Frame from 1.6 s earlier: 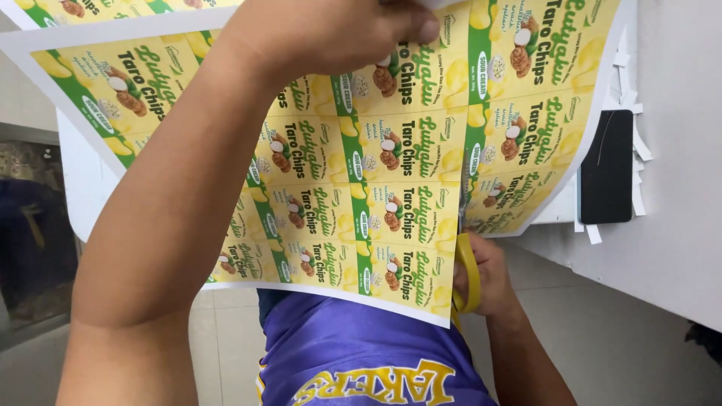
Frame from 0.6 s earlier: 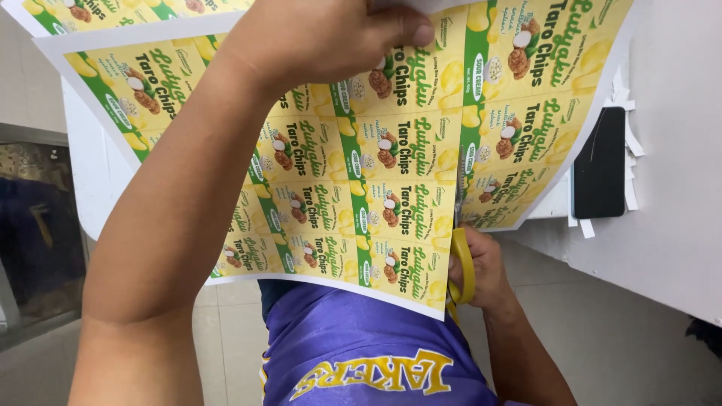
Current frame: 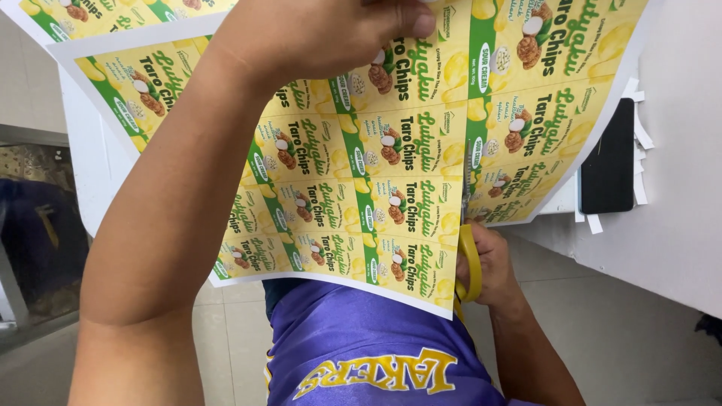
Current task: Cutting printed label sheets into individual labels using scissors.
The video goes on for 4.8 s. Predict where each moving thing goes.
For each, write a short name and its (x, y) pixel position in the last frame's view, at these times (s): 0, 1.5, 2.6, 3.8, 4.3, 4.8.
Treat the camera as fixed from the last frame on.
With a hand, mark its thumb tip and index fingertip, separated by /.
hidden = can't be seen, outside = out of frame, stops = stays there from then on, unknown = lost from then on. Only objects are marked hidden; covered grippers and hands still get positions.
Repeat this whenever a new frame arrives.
yellow-handled scissors: (467, 239) (461, 226) (459, 219) (455, 208) (452, 204) (447, 201)
large taro chips label sheet: (344, 138) (335, 142) (333, 149) (331, 156) (331, 157) (327, 162)
left hand: (429, 15)/(419, 37) (410, 27)/(401, 29) (407, 41)/(435, 4) (404, 64)/(446, 33) (403, 61)/(450, 38) (403, 64)/(446, 41)
right hand: (452, 266)/(438, 242) (445, 250)/(429, 232) (444, 246)/(429, 228) (440, 236)/(424, 218) (442, 241)/(421, 219) (436, 234)/(420, 218)

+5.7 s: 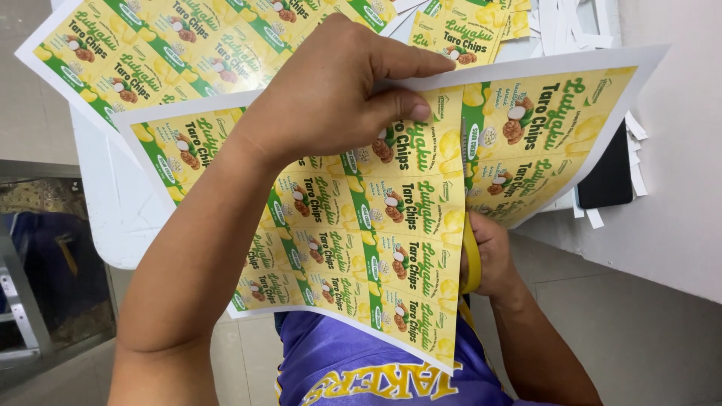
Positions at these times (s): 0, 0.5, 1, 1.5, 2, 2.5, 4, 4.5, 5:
yellow-handled scissors: (469, 229) (471, 229) (473, 222) (476, 220) (477, 213) (477, 212) (578, 232) (613, 163) (550, 145)
large taro chips label sheet: (344, 192) (341, 192) (343, 192) (340, 192) (335, 195) (325, 199) hidden hidden (353, 123)
strip of four taro chips labels: hidden hidden hidden hidden (528, 143) (521, 133) (479, 176) (488, 187) (488, 187)
left hand: (424, 107)/(457, 81) (418, 105)/(459, 74) (420, 111)/(458, 72) (429, 117)/(465, 88) (431, 119)/(471, 80) (430, 119)/(471, 74) unknown
right hand: (438, 258)/(434, 228) (432, 261)/(433, 223) (437, 247)/(433, 214) (436, 246)/(436, 210) (431, 238)/(433, 199) (434, 233)/(437, 201) (534, 260)/(554, 257) (540, 187)/(573, 171) (485, 180)/(514, 178)

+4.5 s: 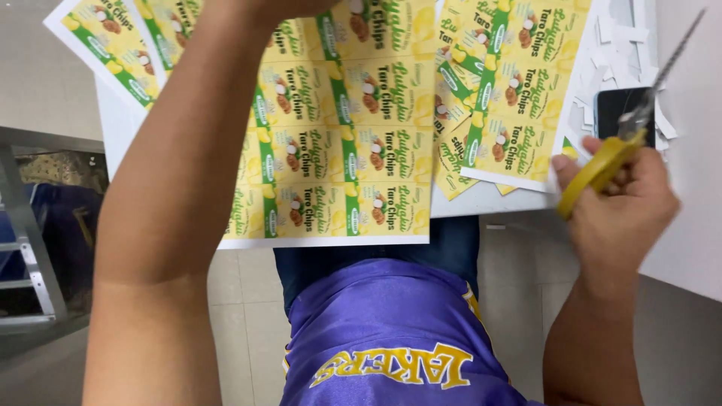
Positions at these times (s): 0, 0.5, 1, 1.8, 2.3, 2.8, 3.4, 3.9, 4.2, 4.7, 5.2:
yellow-handled scissors: (623, 138) (560, 119) (602, 104) (523, 222) (449, 214) (441, 207) stops
large taro chips label sheet: hidden (366, 92) (401, 91) (315, 62) (340, 71) (344, 76) stops
right hand: (548, 163)/(582, 147) (494, 154)/(523, 152) (520, 140)/(551, 137) (521, 266)/(488, 237) (456, 264)/(430, 234) (447, 253)/(424, 227) (446, 253)/(420, 225) (448, 252)/(420, 225) (444, 249)/(421, 226) (441, 246)/(423, 228) (439, 244)/(424, 231)

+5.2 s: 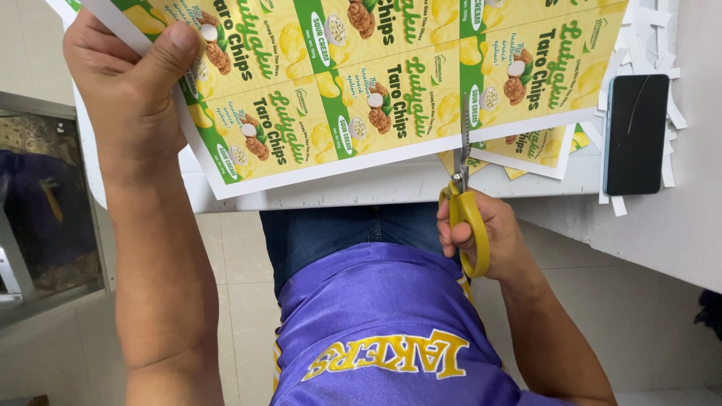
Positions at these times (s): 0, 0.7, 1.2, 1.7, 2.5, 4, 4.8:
yellow-handled scissors: (463, 192) (463, 192) (460, 193) (464, 184) (467, 183) (473, 181) (479, 176)
large taro chips label sheet: (372, 47) (368, 46) (366, 39) (365, 25) (370, 30) (376, 11) (371, 5)
left hand: (194, 30)/(174, 7) (193, 29)/(177, 11) (181, 21)/outside (204, 39)/outside (215, 51)/(184, 2) (218, 61)/(206, 34) (219, 66)/(206, 33)
right hand: (462, 236)/(442, 221) (457, 235)/(442, 222) (454, 233)/(440, 219) (463, 227)/(444, 215) (466, 226)/(446, 211) (465, 222)/(445, 200) (467, 209)/(447, 194)

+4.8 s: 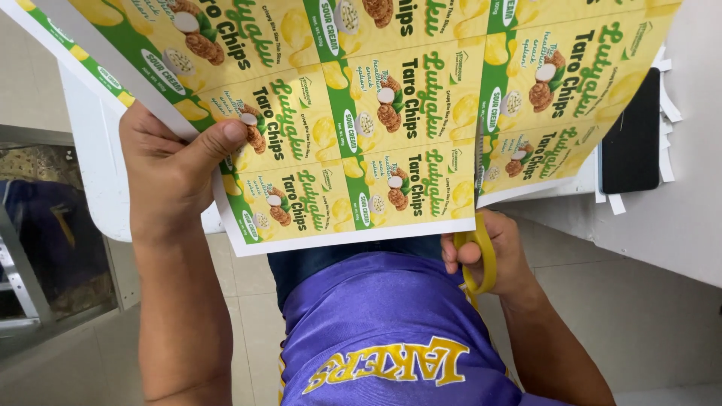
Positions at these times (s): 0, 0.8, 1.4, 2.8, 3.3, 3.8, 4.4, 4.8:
yellow-handled scissors: (481, 229) (473, 233) (484, 218) (489, 209) (486, 209) (498, 231) stops
large taro chips label sheet: (386, 77) (385, 59) (387, 46) (387, 54) (382, 52) (403, 95) (407, 102) (404, 102)
left hand: (243, 126)/(232, 95) (239, 112)/(224, 76) (242, 111)/(225, 57) (237, 123)/(227, 83) (236, 122)/(226, 78) (282, 161)/(280, 136) (287, 166)/(283, 142) (286, 165)/(280, 141)
right hand: (470, 262)/(449, 243) (451, 257)/(457, 204) (464, 245)/(464, 181) (445, 234)/(462, 157) (447, 235)/(461, 156) (461, 261)/(472, 182) (474, 253)/(473, 188) (467, 252)/(474, 185)

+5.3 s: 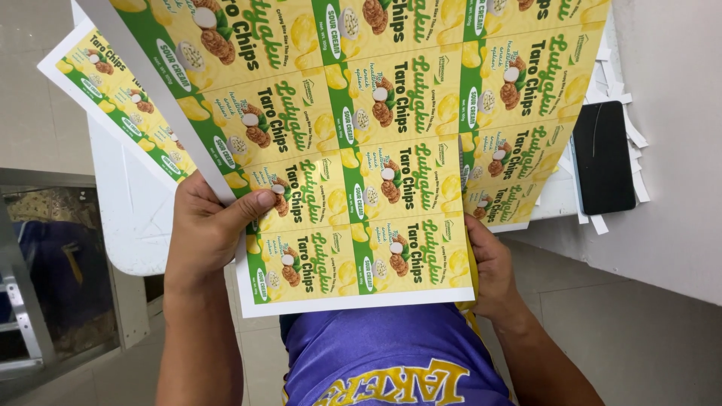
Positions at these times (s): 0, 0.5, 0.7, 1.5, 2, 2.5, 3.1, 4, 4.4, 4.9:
yellow-handled scissors: (470, 254) (471, 226) (471, 227) (467, 218) (458, 221) (474, 278) (464, 292) (463, 267) (461, 258) (459, 256)
large taro chips label sheet: (381, 138) (377, 137) (377, 138) (377, 130) (366, 134) (397, 202) (396, 218) (396, 208) stops
left hand: (272, 194)/(265, 171) (271, 198)/(267, 176) (270, 198)/(265, 175) (265, 200)/(256, 163) (239, 163)/(236, 130) (278, 198)/(285, 173) (285, 202)/(294, 179) (292, 194)/(301, 175) stops
right hand: (447, 268)/(449, 207) (458, 244)/(446, 188) (453, 245)/(446, 187) (448, 240)/(445, 182) (442, 246)/(442, 188) (476, 285)/(451, 238) (442, 302)/(444, 258) (450, 271)/(441, 237) (444, 260)/(440, 228) (441, 262)/(441, 225)

